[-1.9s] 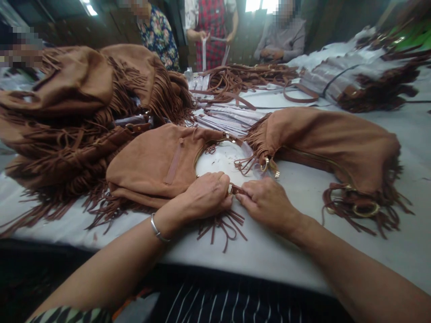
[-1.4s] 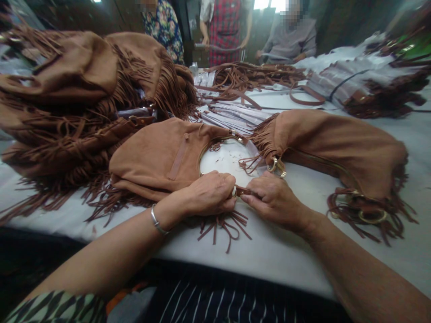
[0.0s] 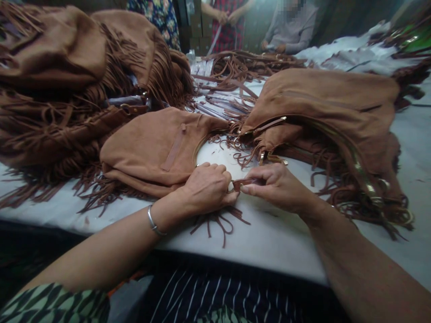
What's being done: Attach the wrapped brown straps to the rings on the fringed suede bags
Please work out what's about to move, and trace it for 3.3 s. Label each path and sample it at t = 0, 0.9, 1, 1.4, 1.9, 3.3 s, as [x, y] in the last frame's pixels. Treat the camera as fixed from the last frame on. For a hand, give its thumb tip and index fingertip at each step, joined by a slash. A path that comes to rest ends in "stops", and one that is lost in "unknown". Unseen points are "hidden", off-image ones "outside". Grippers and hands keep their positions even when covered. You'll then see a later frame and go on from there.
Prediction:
brown fringed suede bag: [154, 151] [153, 152] [153, 152] [155, 155] [156, 152] [132, 58]
wrapped brown strap: [256, 176] [250, 185] [253, 187] [269, 187] [265, 198] outside
left hand: [236, 191]/[224, 186] [232, 195]/[227, 185] [236, 197]/[226, 184] [222, 204]/[223, 196] [180, 218]/[188, 183] [216, 86]/[220, 71]
right hand: [243, 189]/[248, 194] [243, 190]/[252, 195] [247, 188]/[257, 199] [275, 148]/[266, 162] [284, 146]/[275, 149] [281, 150]/[283, 163]

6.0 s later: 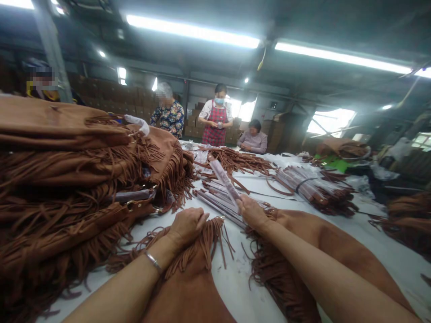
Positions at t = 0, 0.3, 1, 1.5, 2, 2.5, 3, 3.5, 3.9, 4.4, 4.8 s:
brown fringed suede bag: [187, 289] [180, 296] [180, 296] outside outside outside outside outside outside outside outside
wrapped brown strap: [228, 184] [259, 214] outside outside outside outside outside outside outside outside outside
left hand: [206, 213]/[202, 220] [203, 194]/[208, 203] outside/[306, 295] [232, 229]/[222, 233] [234, 221]/[224, 223] [245, 255]/[232, 249] [247, 276]/[229, 262] [244, 303]/[232, 265] [237, 315]/[232, 263] [230, 300]/[222, 279] [229, 294]/[224, 281]
right hand: [238, 201]/[238, 203] [270, 224]/[265, 233] [348, 302]/[312, 293] [274, 233]/[270, 253] [244, 258]/[255, 277] [264, 252]/[262, 267] [270, 267]/[268, 278] [251, 270]/[249, 274] [242, 279]/[245, 292] [240, 277]/[241, 293] [244, 274]/[241, 289]

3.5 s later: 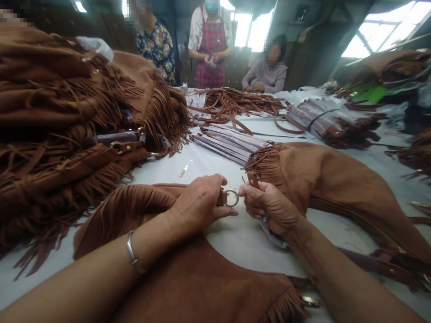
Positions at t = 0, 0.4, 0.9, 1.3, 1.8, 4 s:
brown fringed suede bag: [182, 278] [187, 285] [184, 282] [181, 281] [180, 285] [166, 268]
wrapped brown strap: [296, 244] [286, 248] [283, 265] [291, 275] [292, 283] [332, 272]
left hand: [238, 213]/[228, 188] [231, 221]/[227, 187] [225, 213]/[218, 199] [224, 209]/[221, 200] [221, 211]/[220, 204] [241, 226]/[230, 218]
right hand: [244, 187]/[243, 193] [234, 195]/[238, 205] [232, 193]/[234, 207] [237, 191]/[234, 204] [232, 197]/[230, 208] [249, 239]/[257, 244]

